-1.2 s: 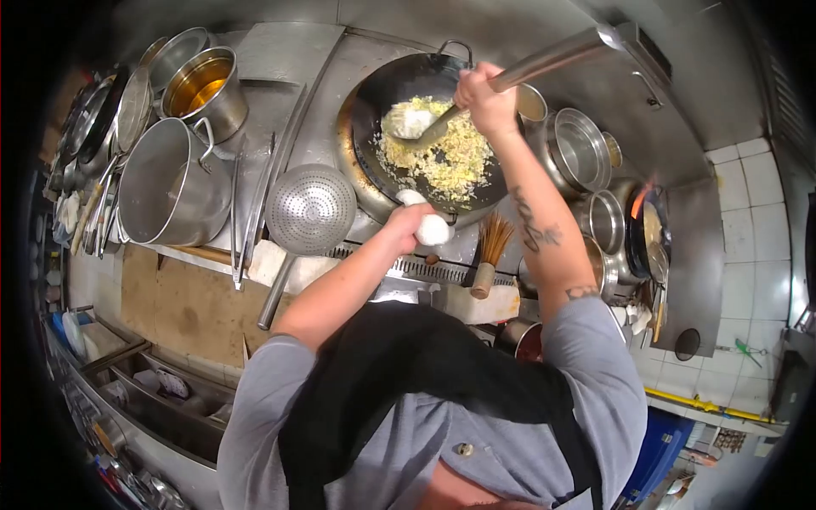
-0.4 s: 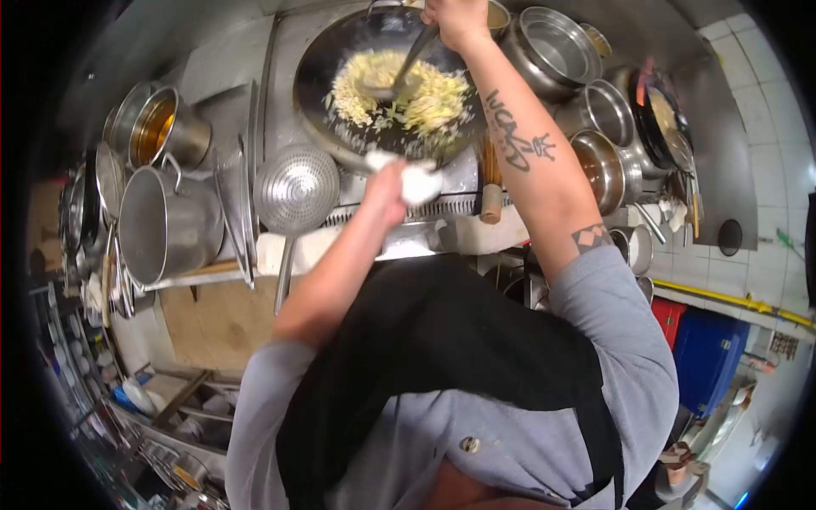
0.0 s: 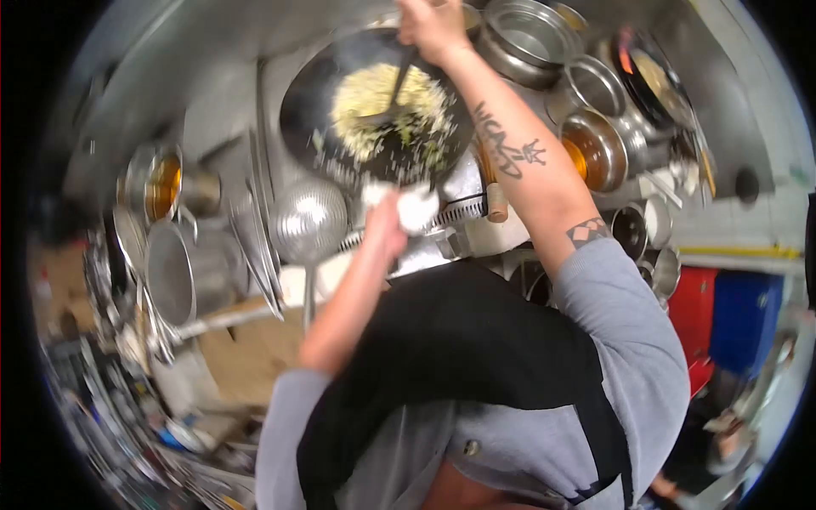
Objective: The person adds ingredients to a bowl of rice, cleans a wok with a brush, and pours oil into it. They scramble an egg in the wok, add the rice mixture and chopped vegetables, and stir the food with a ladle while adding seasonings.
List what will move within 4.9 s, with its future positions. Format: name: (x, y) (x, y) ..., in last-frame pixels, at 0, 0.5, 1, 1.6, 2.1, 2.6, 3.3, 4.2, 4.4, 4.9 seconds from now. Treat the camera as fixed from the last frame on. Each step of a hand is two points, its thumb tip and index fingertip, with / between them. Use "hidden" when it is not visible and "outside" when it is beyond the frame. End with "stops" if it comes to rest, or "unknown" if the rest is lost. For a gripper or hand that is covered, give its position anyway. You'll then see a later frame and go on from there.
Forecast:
black wok: (376, 110) (386, 129) (374, 96) (374, 96) (372, 99) (387, 137) (381, 116) (374, 96) stops
long steel ladle: (407, 57) (434, 30) (436, 24) (408, 29) (390, 57) (426, 43) (437, 49) (463, 165) (472, 148) (474, 141)
white folded cloth: (411, 207) (419, 246) (390, 196) (352, 269) (395, 189) (420, 243) (404, 220) (397, 177) stops
left hand: (398, 194)/(407, 191) (404, 218)/(409, 211) (372, 189)/(387, 185) (345, 266)/(350, 253) (378, 175)/(394, 176) (405, 211)/(409, 203) (397, 204)/(404, 198) (391, 163)/(398, 162) (392, 162)/(400, 161) (394, 156)/(403, 158)
right hand: outside outside outside outside (373, 14)/(395, 17) outside (409, 43)/(423, 59) (463, 177)/(462, 150) (465, 158)/(464, 136) (499, 164)/(491, 143)

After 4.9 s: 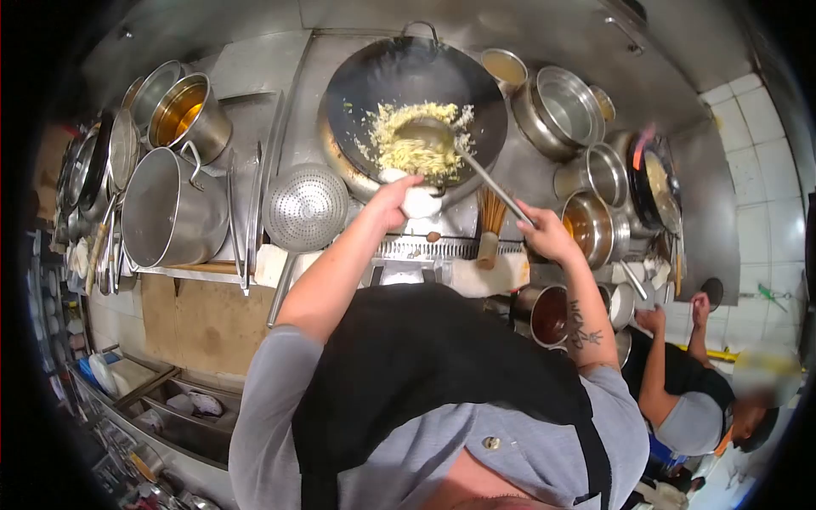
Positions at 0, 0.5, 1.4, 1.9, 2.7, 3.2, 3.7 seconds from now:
black wok: (416, 115) (421, 125) (417, 113) (417, 109) (424, 128) (422, 149) (418, 155)
long steel ladle: (497, 191) (504, 189) (473, 192) (467, 159) (501, 191) (509, 199) (484, 222)
white folded cloth: (416, 198) (423, 214) (419, 200) (420, 202) (420, 219) (419, 272) (416, 284)
left hand: (419, 178)/(425, 183) (421, 202)/(426, 206) (419, 186)/(423, 188) (420, 184)/(425, 188) (417, 213)/(423, 213) (415, 241)/(421, 234) (414, 255)/(417, 249)
right hand: (512, 219)/(511, 198) (534, 225)/(527, 206) (472, 222)/(472, 192) (467, 167)/(467, 142) (525, 218)/(519, 198) (526, 224)/(520, 204) (498, 259)/(500, 232)

